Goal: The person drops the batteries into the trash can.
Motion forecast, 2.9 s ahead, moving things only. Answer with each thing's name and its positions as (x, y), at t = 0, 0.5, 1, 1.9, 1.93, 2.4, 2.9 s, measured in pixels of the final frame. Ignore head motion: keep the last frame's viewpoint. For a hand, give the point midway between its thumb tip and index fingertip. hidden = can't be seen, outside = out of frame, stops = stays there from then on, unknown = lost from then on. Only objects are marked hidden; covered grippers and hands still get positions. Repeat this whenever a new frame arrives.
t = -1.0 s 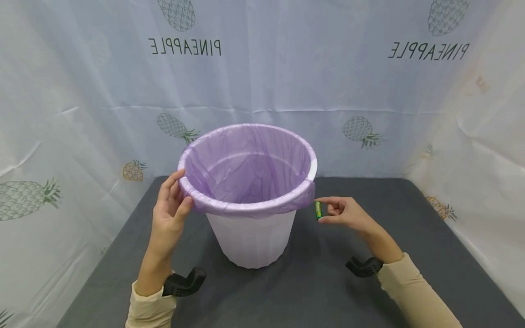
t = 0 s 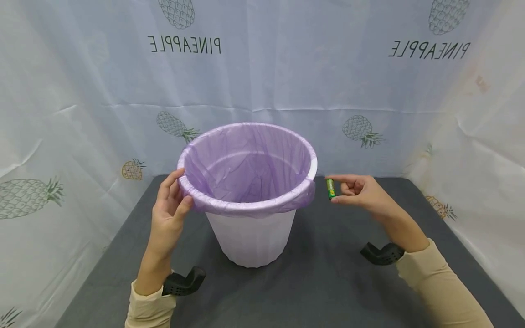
small green battery: (331, 189) (334, 175) (333, 165) (314, 144) (314, 144) (304, 143) (296, 162)
right hand: (331, 191) (334, 176) (333, 167) (314, 145) (313, 145) (304, 143) (302, 146)

